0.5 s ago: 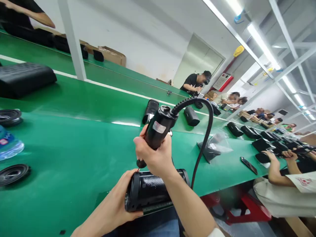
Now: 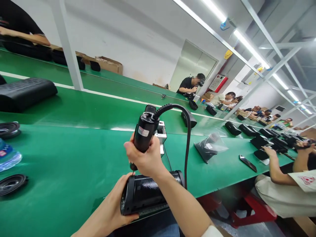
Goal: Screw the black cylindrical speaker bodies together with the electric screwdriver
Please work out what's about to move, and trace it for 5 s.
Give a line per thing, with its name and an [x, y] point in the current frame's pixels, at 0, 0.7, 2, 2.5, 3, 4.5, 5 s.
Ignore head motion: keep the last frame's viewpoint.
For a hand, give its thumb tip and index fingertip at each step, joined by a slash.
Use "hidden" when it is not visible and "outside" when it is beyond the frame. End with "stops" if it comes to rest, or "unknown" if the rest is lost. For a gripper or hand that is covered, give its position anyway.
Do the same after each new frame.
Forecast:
black corded electric screwdriver: [143, 137] [186, 128] hidden [173, 141] [172, 145] [177, 117] hidden
right hand: [113, 148]/[133, 147] [178, 123]/[184, 120] unknown

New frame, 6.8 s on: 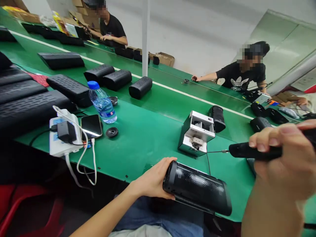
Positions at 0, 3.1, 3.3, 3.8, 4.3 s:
black corded electric screwdriver: [281, 146] outside outside [269, 114] [265, 109]
black cylindrical speaker body: [197, 188] hidden [189, 182] [191, 185] [197, 187]
right hand: [282, 126]/[300, 128] outside/[313, 152] [307, 134]/[311, 126] [248, 105]/[251, 102] [234, 105]/[243, 110]

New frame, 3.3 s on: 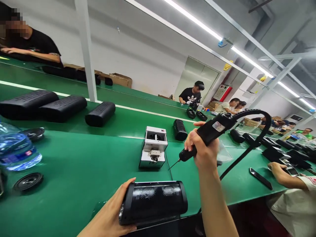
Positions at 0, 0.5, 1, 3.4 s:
black corded electric screwdriver: [206, 134] [178, 123] [177, 120] hidden
left hand: [125, 223]/[132, 181] [129, 227]/[135, 181] outside/[137, 181] [175, 202]/[162, 163]
right hand: [190, 131]/[195, 126] [165, 120]/[171, 117] [162, 120]/[169, 123] unknown

